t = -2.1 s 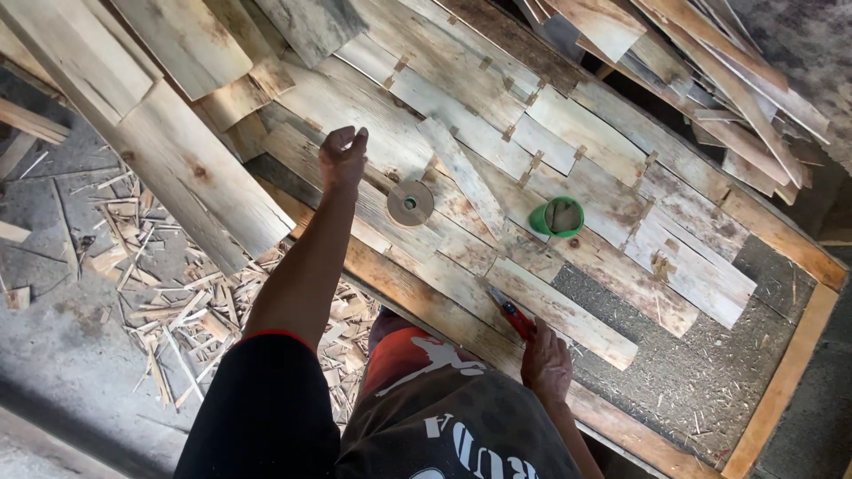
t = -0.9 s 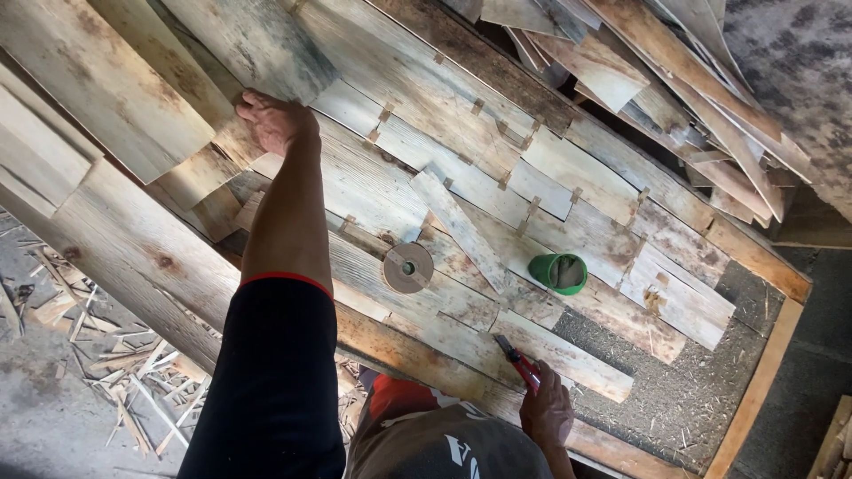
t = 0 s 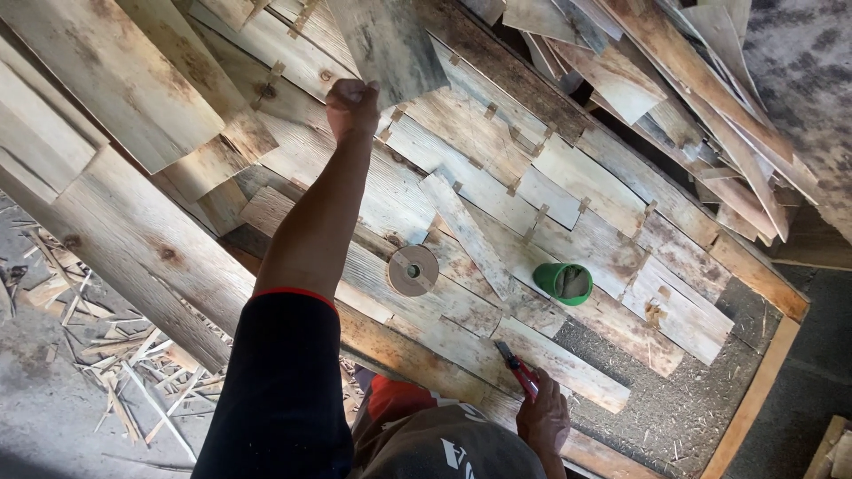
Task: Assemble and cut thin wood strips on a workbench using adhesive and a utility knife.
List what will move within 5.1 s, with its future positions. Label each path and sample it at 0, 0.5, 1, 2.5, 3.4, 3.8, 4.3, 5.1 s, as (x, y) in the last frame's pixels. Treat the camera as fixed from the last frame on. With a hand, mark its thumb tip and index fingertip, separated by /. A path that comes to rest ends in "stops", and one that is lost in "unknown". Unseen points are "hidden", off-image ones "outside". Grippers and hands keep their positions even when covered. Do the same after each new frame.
red utility knife: (519, 371) (517, 371) (517, 377) (519, 376) (528, 439) stops
wide gray-stained veneer sheet: (386, 47) (389, 70) stops
narrow gray wood strip: hidden hidden hidden (218, 35) (467, 367) (488, 408) (520, 468) hidden
tan wood strip with a dark streak: hidden hidden hidden (182, 33) (507, 386) (482, 425) outside outside
left hand: (372, 80)/(361, 80) (320, 57)/(284, 17) (312, 54)/(278, 9) (241, 94)/(248, 85) (388, 365)/(388, 340) (434, 445)/(437, 431) (495, 455)/(505, 429) outside/(586, 478)
right hand: (529, 394)/(541, 369) (527, 391)/(537, 368) (526, 396)/(537, 374) (528, 397)/(539, 373) (533, 388)/(543, 364) (502, 411)/(502, 398) (482, 460)/(486, 433) outside

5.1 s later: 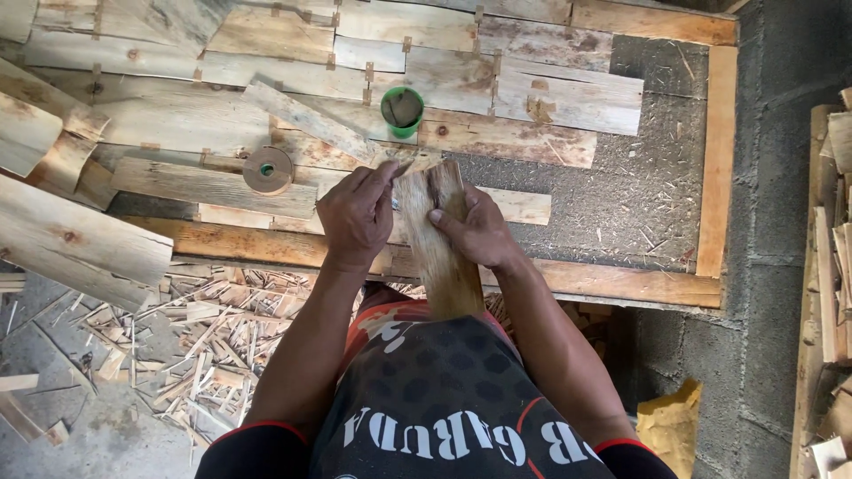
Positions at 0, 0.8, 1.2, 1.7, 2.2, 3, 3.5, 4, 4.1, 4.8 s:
narrow gray wood strip: hidden (131, 140) (137, 142) (147, 148) stops
tan wood strip with a dark streak: (441, 239) (512, 180) (518, 195) (492, 224) (475, 223) (479, 246) (506, 239) (502, 272) (511, 273) (526, 274)
left hand: (385, 180)/(395, 160) (103, 192)/(124, 186) (79, 221)/(86, 202) (331, 190)/(329, 187) (426, 233)/(409, 218) (427, 239)/(415, 214) (442, 228)/(436, 203) (450, 251)/(444, 227) (456, 253)/(450, 230) (471, 262)/(463, 240)
right hand: (431, 216)/(434, 200) (552, 195)/(558, 190) (563, 211)/(564, 202) (530, 210)/(550, 197) (555, 218)/(549, 221) (550, 264)/(539, 258) (538, 305)/(540, 318) (593, 333)/(600, 331) (591, 334)/(599, 341) (612, 318)/(609, 317)

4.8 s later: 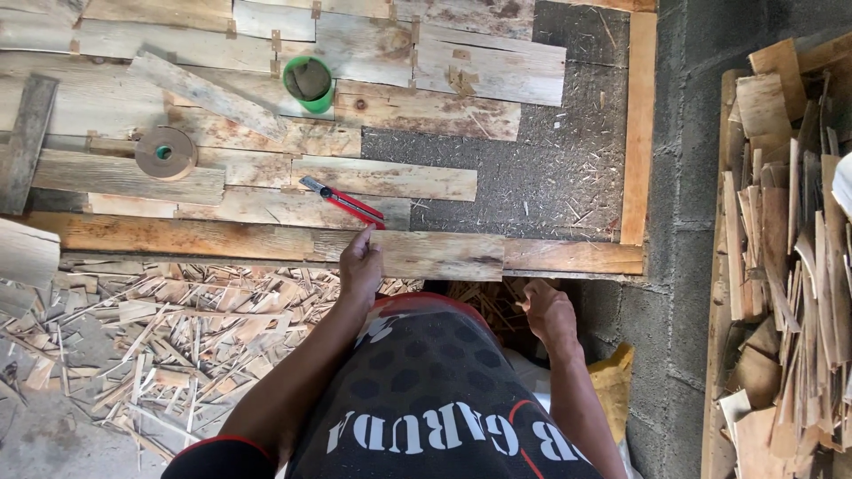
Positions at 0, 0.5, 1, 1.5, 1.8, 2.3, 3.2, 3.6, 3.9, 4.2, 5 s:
tan wood strip with a dark streak: (437, 255) (436, 257) (436, 248) (431, 223) (430, 215) (439, 207) (587, 44) (575, 54) stops
left hand: (379, 246)/(371, 224) (376, 248)/(370, 226) (370, 238)/(364, 216) (360, 238)/(360, 228) (359, 238)/(358, 230) (369, 231)/(369, 223) (388, 258)/(380, 258) stops
right hand: (528, 294)/(527, 293) (521, 296)/(521, 294) (489, 258)/(486, 249) (485, 241)/(481, 233) (490, 229)/(488, 229) (455, 229)/(453, 230) (592, 61)/(590, 62) (576, 68)/(576, 66) stops

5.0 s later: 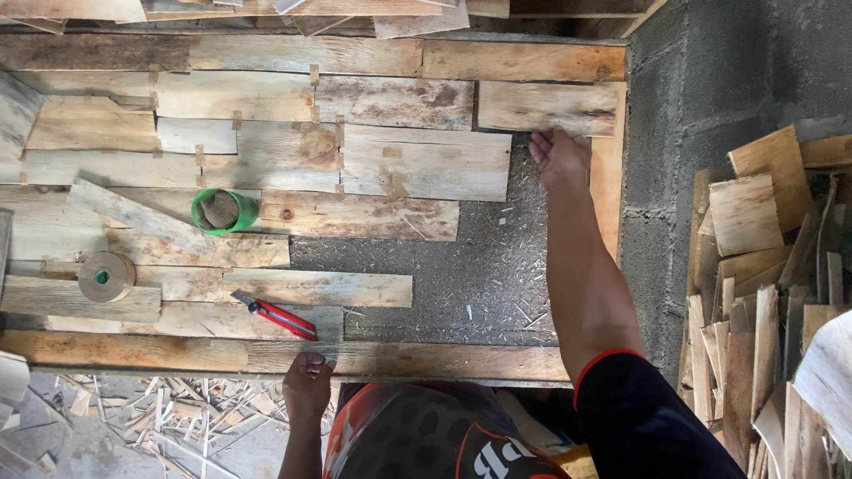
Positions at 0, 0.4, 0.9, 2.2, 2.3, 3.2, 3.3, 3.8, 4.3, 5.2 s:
tan wood strip with a dark streak: (547, 108) (568, 81) (555, 107) (545, 110) (543, 111) (543, 113) (543, 113) (544, 114) (549, 94) (549, 94)
left hand: (331, 363)/(323, 361) (334, 363)/(325, 362) (336, 364)/(327, 365) (331, 369)/(323, 368) (329, 370)/(321, 370) (333, 372)/(325, 371) (333, 372)/(326, 372) (333, 369)/(326, 370) (321, 348)/(319, 350) (298, 315)/(278, 313)
right hand: (556, 126)/(553, 127) (611, 71)/(604, 54) (542, 80)/(537, 88) (602, 130)/(616, 111) (596, 138)/(614, 114) (579, 140)/(611, 115) (579, 141)/(610, 116) (581, 142)/(616, 115) (555, 203)/(568, 179) (391, 323)/(393, 305)

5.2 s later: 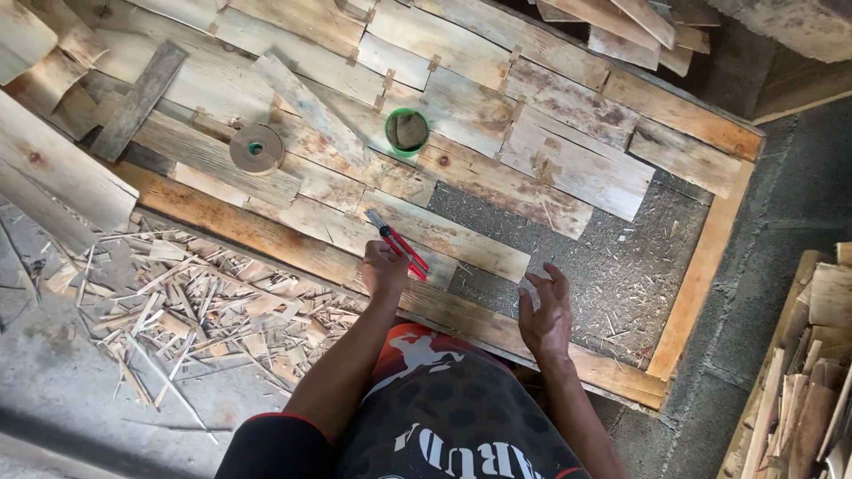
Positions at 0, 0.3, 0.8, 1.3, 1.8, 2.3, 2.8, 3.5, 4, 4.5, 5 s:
red utility knife: (398, 245) (396, 243) (417, 253) (600, 259) (750, 263) (769, 193) (760, 190) (755, 196) (756, 202) (842, 212) (634, 266)
tan wood strip with a dark streak: (684, 157) (684, 157) (684, 157) (684, 157) (684, 157) (684, 157) (688, 172) (685, 178) (681, 179) (721, 182) (543, 233)
left hand: (408, 257)/(388, 248) (402, 258)/(381, 245) (417, 265)/(388, 247) (575, 285)/(566, 260) (653, 220)/(658, 194) (668, 198)/(656, 154) (637, 166)/(647, 152) (631, 169)/(640, 153) (635, 164)/(642, 154) (656, 176)/(659, 153) (572, 262)/(567, 262)
right hand: (523, 290)/(530, 276) (508, 287)/(512, 273) (481, 290)/(478, 273) (582, 292)/(573, 278) (706, 275)/(706, 271) (738, 213)/(756, 199) (735, 207)/(760, 188) (732, 213)/(758, 194) (732, 213)/(748, 200) (795, 229)/(803, 215) (597, 282)/(600, 276)

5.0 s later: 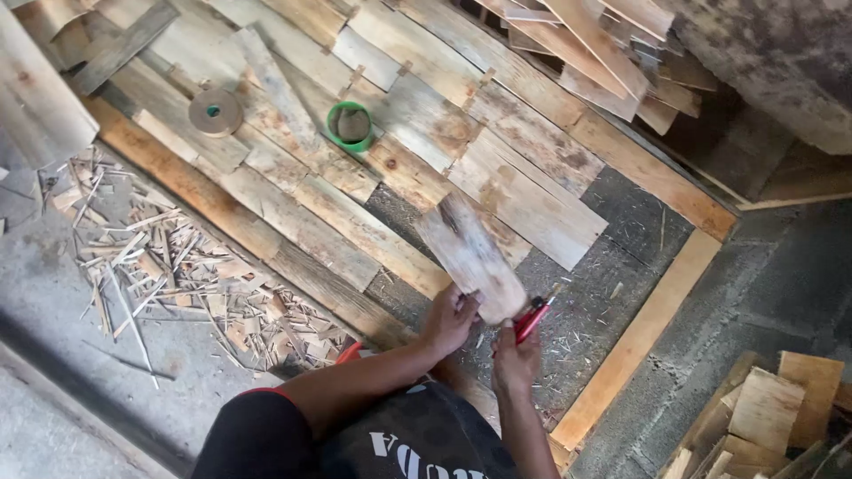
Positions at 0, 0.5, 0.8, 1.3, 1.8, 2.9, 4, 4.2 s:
red utility knife: (534, 314) (493, 305) (469, 291) (392, 250) (386, 247) (453, 320) (499, 393) (501, 397)
tan wood strip with a dark streak: (471, 259) (264, 201) (252, 128) (277, 69) (265, 57) (390, 270) (446, 329) (451, 331)
left hand: (480, 294)/(480, 293) (283, 231)/(273, 224) (257, 155)/(252, 149) (276, 98)/(273, 86) (271, 92)/(269, 87) (340, 295)/(346, 295) (346, 279)/(344, 291) (349, 278)/(353, 278)
right hand: (506, 321)/(512, 316) (473, 320)/(477, 309) (446, 305)/(454, 297) (374, 264)/(383, 257) (368, 261)/(375, 258) (427, 323)/(430, 324) (474, 387)/(477, 395) (474, 391)/(477, 398)

